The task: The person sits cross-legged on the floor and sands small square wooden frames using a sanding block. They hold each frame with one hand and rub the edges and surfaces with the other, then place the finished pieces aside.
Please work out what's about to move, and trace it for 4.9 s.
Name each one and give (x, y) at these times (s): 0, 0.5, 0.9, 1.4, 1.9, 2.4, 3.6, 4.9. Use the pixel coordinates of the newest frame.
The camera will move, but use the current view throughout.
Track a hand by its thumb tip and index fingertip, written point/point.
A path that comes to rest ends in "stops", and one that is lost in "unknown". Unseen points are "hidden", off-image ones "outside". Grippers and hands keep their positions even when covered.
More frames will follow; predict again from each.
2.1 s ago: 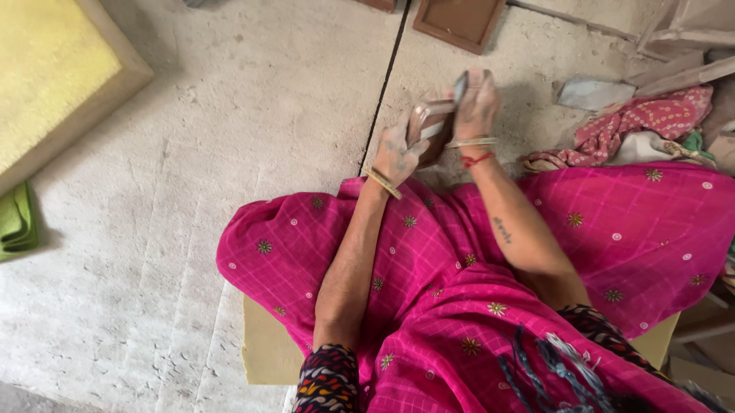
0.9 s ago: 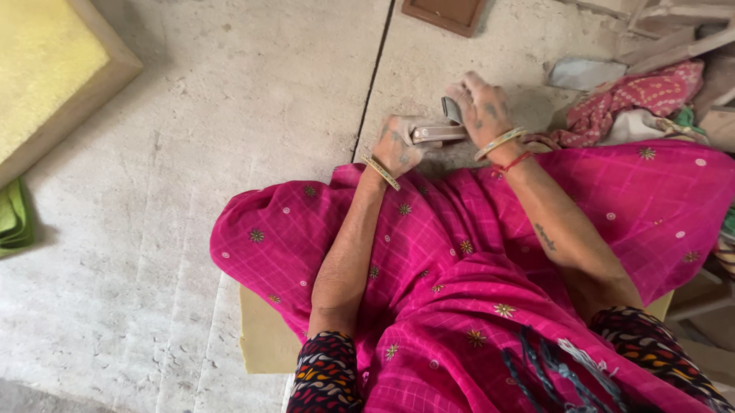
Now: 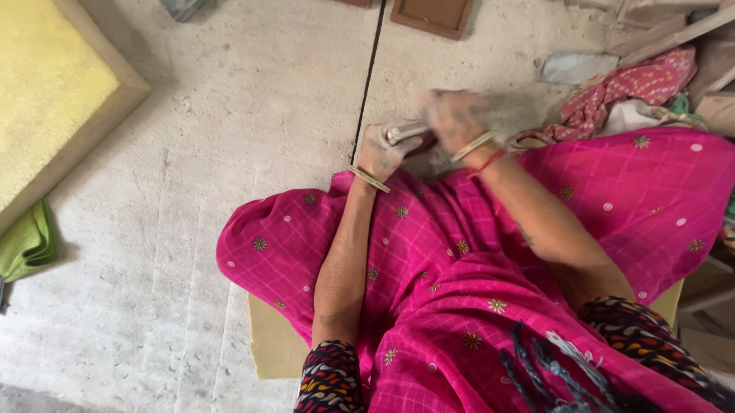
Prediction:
small square wooden frame with white sticker: (413, 137) (427, 122) (415, 143) (407, 128) (420, 129) (424, 133) (408, 136) (430, 137)
folded grey sandpaper pad: (436, 112) (444, 108) (450, 105) hidden hidden hidden (447, 101) (450, 105)
left hand: (420, 141)/(417, 127) (416, 138)/(418, 117) (423, 135)/(425, 129) (419, 138)/(421, 128) (419, 140)/(417, 124) (419, 146)/(420, 134) (415, 136)/(414, 133) (432, 144)/(434, 136)
right hand: (422, 103)/(426, 110) (448, 59)/(445, 92) (398, 82)/(394, 88) (401, 79)/(386, 62) (424, 67)/(408, 58) (420, 87)/(434, 117) (392, 83)/(395, 87) (427, 66)/(437, 71)

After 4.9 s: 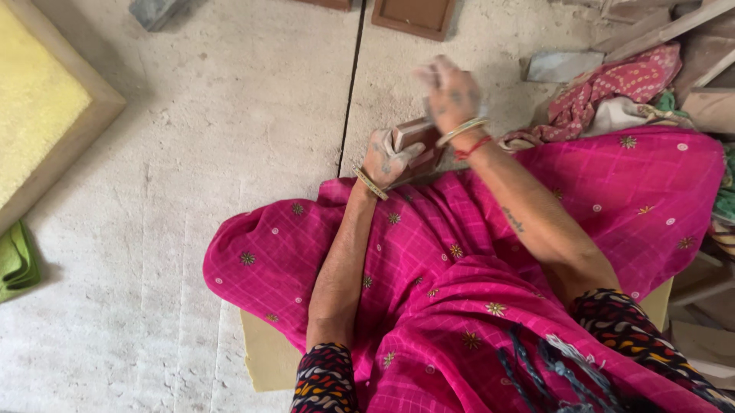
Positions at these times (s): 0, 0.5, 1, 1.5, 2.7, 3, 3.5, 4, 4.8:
small square wooden frame with white sticker: (416, 142) (413, 133) (392, 120) (392, 121) (404, 120) (404, 120) (406, 123) stops
folded grey sandpaper pad: (434, 109) (479, 107) (430, 123) (456, 137) (438, 117) (438, 110) (461, 112) (470, 126) (463, 124)
left hand: (419, 149)/(420, 141) (403, 127)/(400, 107) (347, 102)/(363, 91) (383, 105)/(360, 96) (401, 96)/(379, 86) stops
right hand: (409, 72)/(419, 75) (500, 46)/(484, 66) (430, 106)/(434, 94) (446, 126)/(460, 129) (432, 118)/(436, 101) (432, 120)/(430, 103) (439, 122)/(450, 112) (440, 131)/(444, 129) (431, 123)/(434, 125)

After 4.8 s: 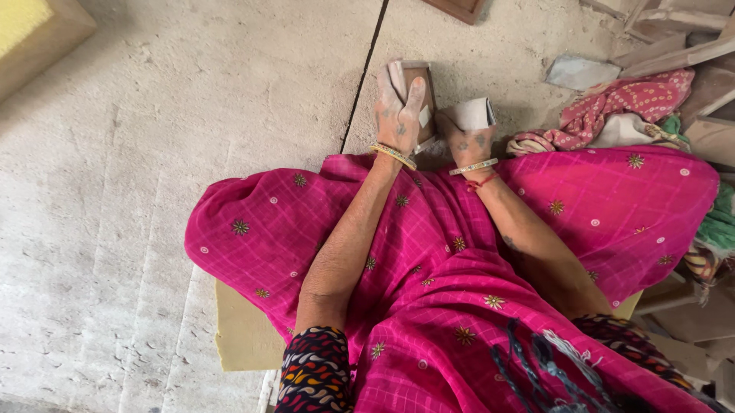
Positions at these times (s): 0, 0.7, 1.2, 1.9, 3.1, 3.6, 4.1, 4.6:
small square wooden frame with white sticker: (417, 106) (420, 103) (418, 101) (415, 102) (393, 103) stops
folded grey sandpaper pad: (471, 115) (473, 102) (469, 93) (494, 108) (451, 97) (443, 89) (425, 62) (424, 66)
left hand: (420, 78)/(395, 61) (425, 80)/(400, 62) (422, 77)/(400, 64) (406, 69)/(391, 57) (378, 70)/(372, 61) (378, 71)/(375, 64) (386, 67)/(379, 62) (387, 67)/(382, 61)
right hand: (439, 109)/(442, 111) (437, 105)/(443, 105) (436, 97)/(437, 98) (460, 116)/(464, 97) (428, 103)/(433, 103) (421, 102)/(425, 96) (409, 78)/(413, 73) (413, 81)/(415, 68)

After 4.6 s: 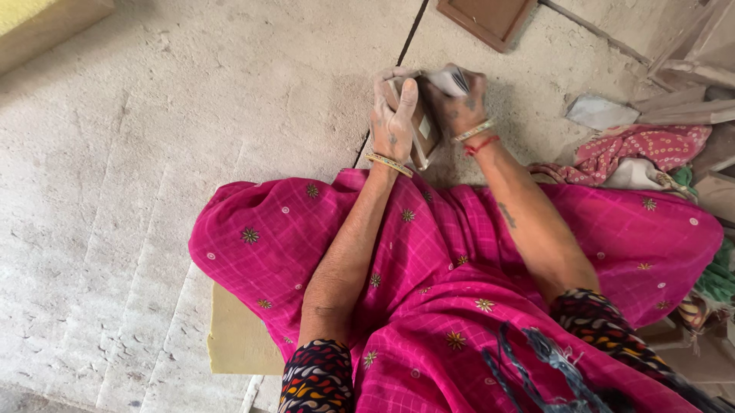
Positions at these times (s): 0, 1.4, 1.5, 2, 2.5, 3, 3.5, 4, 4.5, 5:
small square wooden frame with white sticker: (416, 120) (406, 82) (394, 92) (403, 119) (407, 119) (407, 119) (406, 117) (405, 117) (410, 118) (411, 120)
folded grey sandpaper pad: (446, 81) (506, 129) (499, 128) (466, 124) (452, 94) (451, 93) (454, 119) (452, 115) (450, 84) (453, 86)
left hand: (413, 81)/(406, 74) (403, 94)/(387, 78) (396, 106)/(362, 77) (397, 88)/(380, 70) (409, 86)/(390, 71) (407, 86)/(390, 71) (408, 84)/(391, 70) (407, 85)/(390, 69) (414, 85)/(398, 71) (416, 88)/(401, 72)
right hand: (432, 95)/(436, 82) (466, 122)/(472, 118) (460, 121)/(466, 117) (434, 138)/(439, 135) (426, 114)/(429, 113) (415, 106)/(428, 73) (419, 127)/(416, 94) (421, 110)/(415, 96) (422, 94)/(415, 84) (432, 102)/(420, 85)

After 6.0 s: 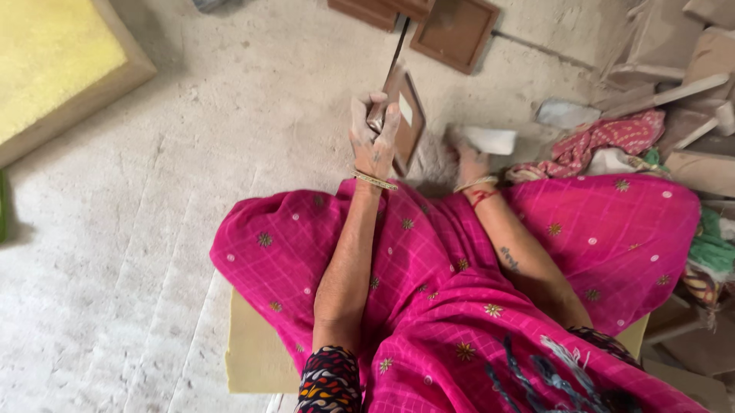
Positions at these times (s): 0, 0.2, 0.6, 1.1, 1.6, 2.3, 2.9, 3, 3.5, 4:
small square wooden frame with white sticker: (402, 118) (390, 137) (398, 134) (402, 130) (404, 128) (403, 127) (405, 129) (403, 128) (401, 129) (402, 135)
folded grey sandpaper pad: (486, 140) (483, 143) (454, 147) (435, 103) (446, 116) (445, 124) (450, 138) (445, 111) (439, 105) (440, 124)
left hand: (397, 108)/(385, 105) (391, 119)/(367, 112) (394, 102)/(378, 90) (402, 102)/(386, 92) (404, 100)/(388, 91) (402, 99)/(387, 92) (410, 101)/(396, 93) (408, 100)/(395, 93) stops
right hand: (452, 127)/(450, 135) (449, 132)/(449, 140) (422, 155)/(423, 153) (410, 116)/(418, 124) (425, 132)/(414, 116) (413, 121)/(411, 109) (419, 129)/(416, 125) (416, 117)/(413, 108) (412, 128)/(406, 99) (413, 123)/(403, 106)

